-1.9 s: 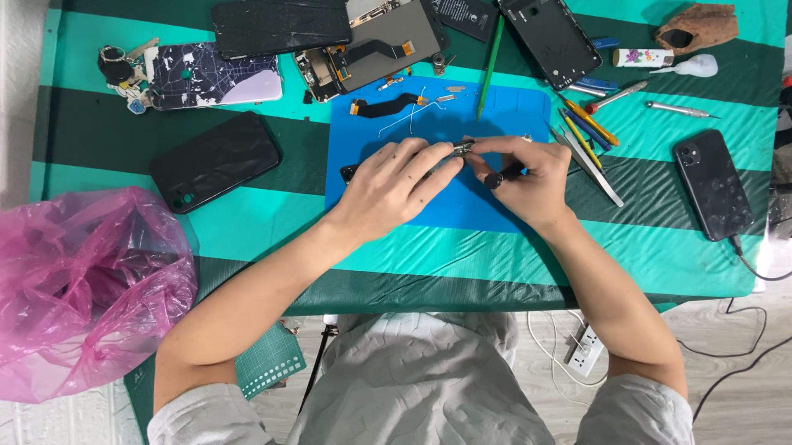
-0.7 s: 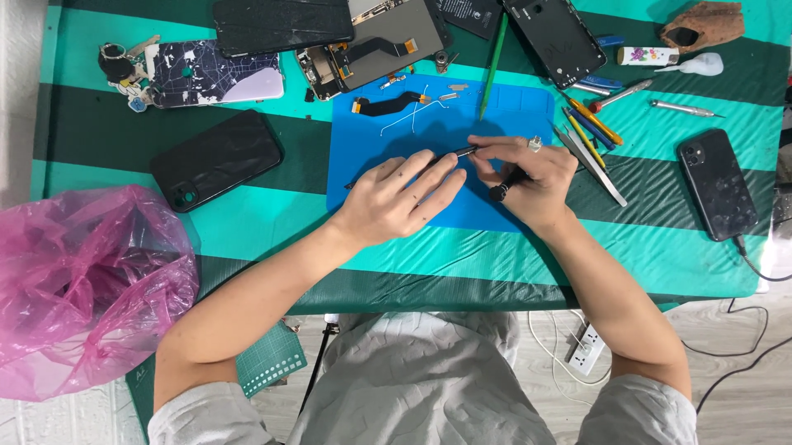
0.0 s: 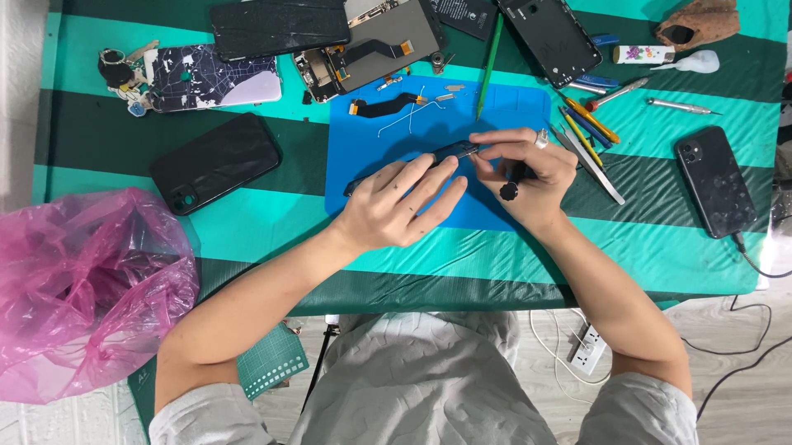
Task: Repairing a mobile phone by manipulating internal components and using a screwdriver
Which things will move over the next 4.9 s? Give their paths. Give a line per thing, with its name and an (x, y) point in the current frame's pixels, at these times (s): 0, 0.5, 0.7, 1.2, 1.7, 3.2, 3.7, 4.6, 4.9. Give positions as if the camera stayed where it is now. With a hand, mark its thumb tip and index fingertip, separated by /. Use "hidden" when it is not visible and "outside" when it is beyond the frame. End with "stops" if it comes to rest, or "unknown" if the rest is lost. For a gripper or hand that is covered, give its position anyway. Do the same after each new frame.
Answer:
opened phone with exposed circuit board: (412, 166) (413, 156) (414, 157) (414, 155) (413, 153) (425, 158) (430, 160) stops
black precision screwdriver: (514, 180) (520, 177) (525, 174) (529, 172) (535, 169) (533, 172) (532, 174) (532, 180) (531, 181)
left hand: (445, 172)/(474, 181) (442, 176)/(473, 185) (441, 177)/(473, 185) (438, 182)/(471, 186) (436, 178)/(471, 184) (435, 183)/(486, 178) (440, 188)/(489, 186) (437, 184)/(487, 182) (438, 182)/(489, 182)
right hand: (470, 149)/(480, 159) (470, 150)/(481, 157) (471, 154)/(482, 155) (473, 156)/(483, 153) (474, 153)/(483, 152) (485, 140)/(488, 145) (494, 138)/(494, 146) stops

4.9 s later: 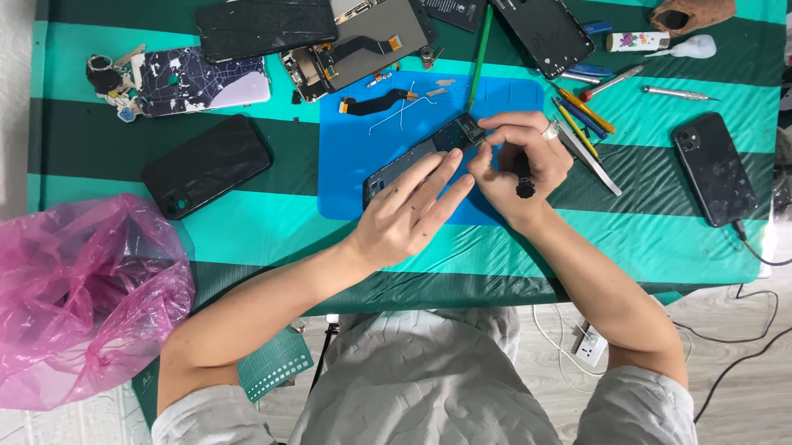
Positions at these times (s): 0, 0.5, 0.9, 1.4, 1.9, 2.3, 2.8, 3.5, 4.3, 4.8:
opened phone with exposed circuit board: (421, 157) (420, 154) (423, 157) (421, 155) (420, 156) (415, 154) (419, 157) (422, 161) (396, 156) (387, 161)
black precision screwdriver: (522, 176) (525, 176) (522, 178) (524, 175) (523, 174) (522, 175) (522, 180) (514, 187) (533, 145) (525, 131)
left hand: (427, 179)/(477, 178) (428, 175)/(474, 172) (433, 179)/(477, 177) (440, 175)/(483, 176) (449, 174)/(485, 175) (431, 169)/(471, 168) (436, 179)/(480, 178) (452, 176)/(487, 183) (395, 153)/(425, 134) (401, 152)/(423, 142)
right hand: (485, 133)/(484, 145) (481, 130)/(482, 141) (484, 130)/(485, 143) (488, 132)/(486, 144) (486, 132)/(488, 145) (477, 133)/(481, 142) (480, 133)/(485, 140) (486, 136)/(487, 147) (503, 129)/(510, 128) (510, 125)/(519, 117)

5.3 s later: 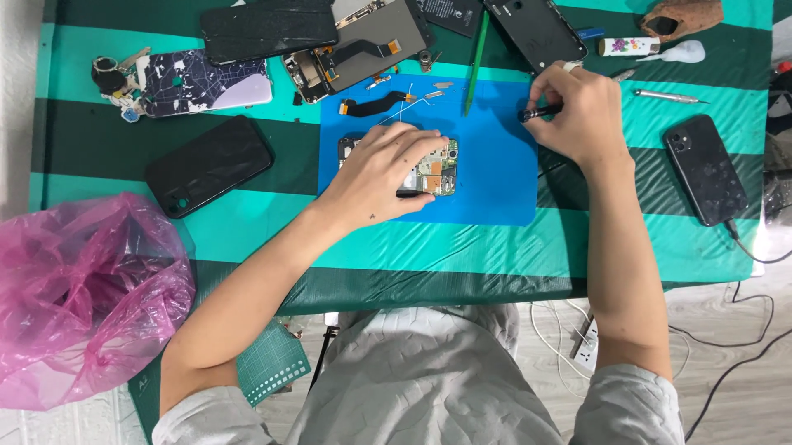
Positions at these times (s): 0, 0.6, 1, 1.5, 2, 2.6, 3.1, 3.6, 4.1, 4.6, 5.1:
black precision screwdriver: (543, 111) (549, 97) (556, 86) (487, 151) (481, 162) (479, 165) (479, 168) (479, 169) (484, 160) (482, 162) (480, 172)
left hand: (432, 195)/(445, 141) (439, 195)/(451, 141) (439, 192)/(445, 137) (438, 194)/(441, 165) (435, 190)/(438, 176) (434, 189)/(436, 181) (435, 188)/(438, 183) (435, 189)/(440, 184) stops
right hand: (542, 119)/(538, 105) (537, 99)/(531, 90) (535, 97)/(532, 93) (468, 160)/(481, 129) (461, 166)/(474, 142) (461, 171)/(475, 146) (460, 171)/(477, 152) (459, 171)/(476, 154) (460, 160)/(475, 141) (462, 163)/(475, 144) (460, 176)/(474, 164)

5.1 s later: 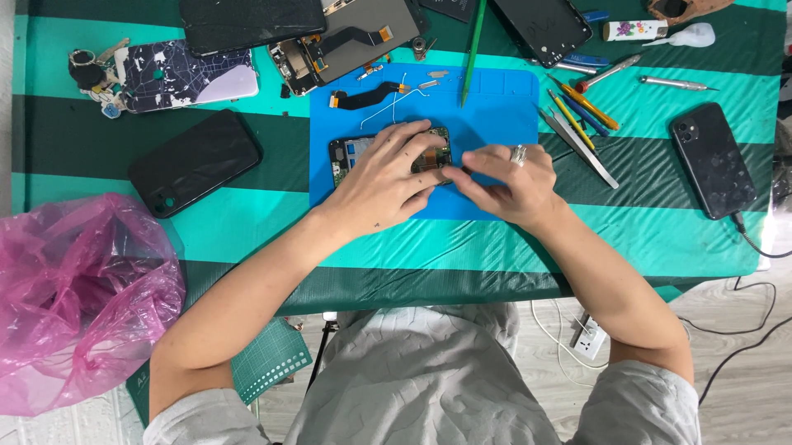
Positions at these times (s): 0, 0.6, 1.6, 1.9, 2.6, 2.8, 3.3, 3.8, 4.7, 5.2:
right hand: (456, 170)/(470, 158) (447, 179)/(457, 165) (459, 175)/(457, 162) (461, 173)/(457, 160) (452, 177)/(454, 167) (454, 180)/(452, 163) (455, 175)/(452, 158) (455, 169)/(451, 144) (461, 182)/(450, 158) (471, 158)/(474, 129)

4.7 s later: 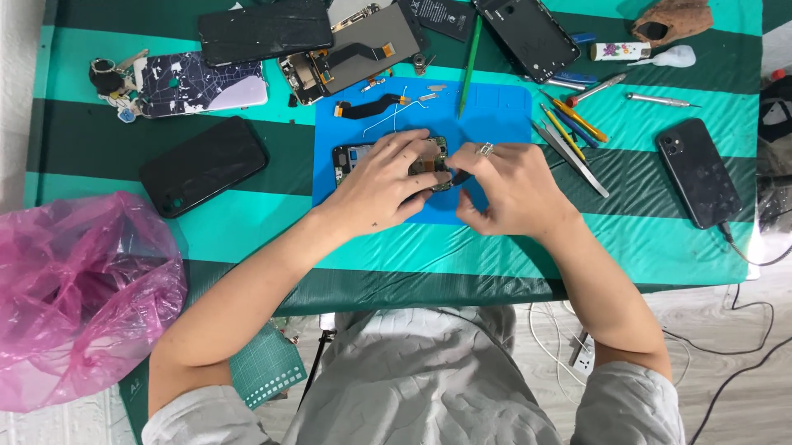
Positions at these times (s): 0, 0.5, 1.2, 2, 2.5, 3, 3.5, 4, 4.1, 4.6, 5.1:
black precision screwdriver: (463, 176) (483, 163) (474, 167) (500, 152) (504, 148) (580, 100) (629, 92) (616, 90) (586, 96) (518, 120) (488, 150)
left hand: (429, 191)/(433, 184) (429, 191)/(434, 185) (430, 191)/(435, 183) (437, 193)/(445, 191) (446, 185)/(439, 188) (463, 173)/(456, 177) (505, 98)/(522, 89) (492, 101)/(512, 82) (468, 125)/(477, 108) (414, 196)/(421, 129) (414, 197)/(427, 140)
right hand: (457, 187)/(447, 163) (467, 164)/(469, 136) (457, 169)/(457, 143) (484, 151)/(483, 116) (491, 144)/(486, 106) (558, 102)/(592, 52) (605, 86)/(650, 44) (593, 86)/(641, 37) (563, 94)/(609, 45) (503, 120)/(521, 81) (473, 150)/(491, 120)

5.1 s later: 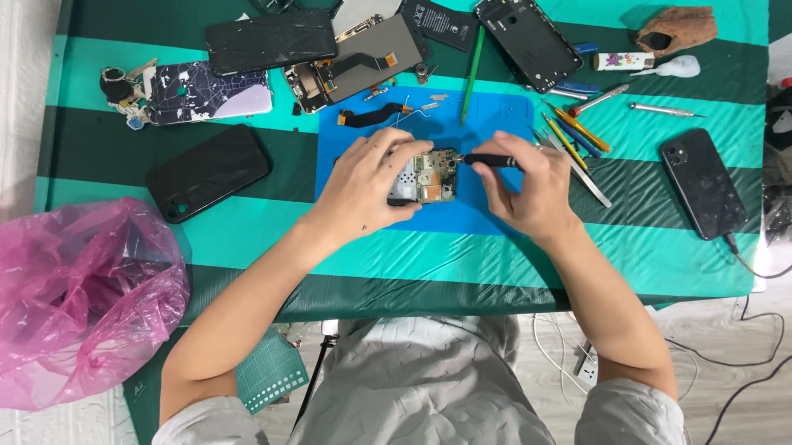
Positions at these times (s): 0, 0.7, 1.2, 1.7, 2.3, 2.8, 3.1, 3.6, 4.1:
black precision screwdriver: (488, 159) (477, 147) (476, 146) (459, 146) (463, 143) (459, 149) (461, 148) (465, 146) (456, 153)
left hand: (414, 205)/(427, 148) (428, 218)/(443, 157) (431, 217)/(445, 156) (434, 219)/(439, 160) (435, 217)/(444, 150) (434, 221)/(445, 141) (433, 218)/(442, 129) stops
right hand: (472, 159)/(491, 130) (466, 144)/(474, 91) (463, 149)/(476, 97) (446, 145)/(445, 113) (453, 142)/(449, 114) (440, 156)/(445, 119) (448, 159)/(447, 120) (457, 154)/(453, 119) (453, 150)/(441, 126)

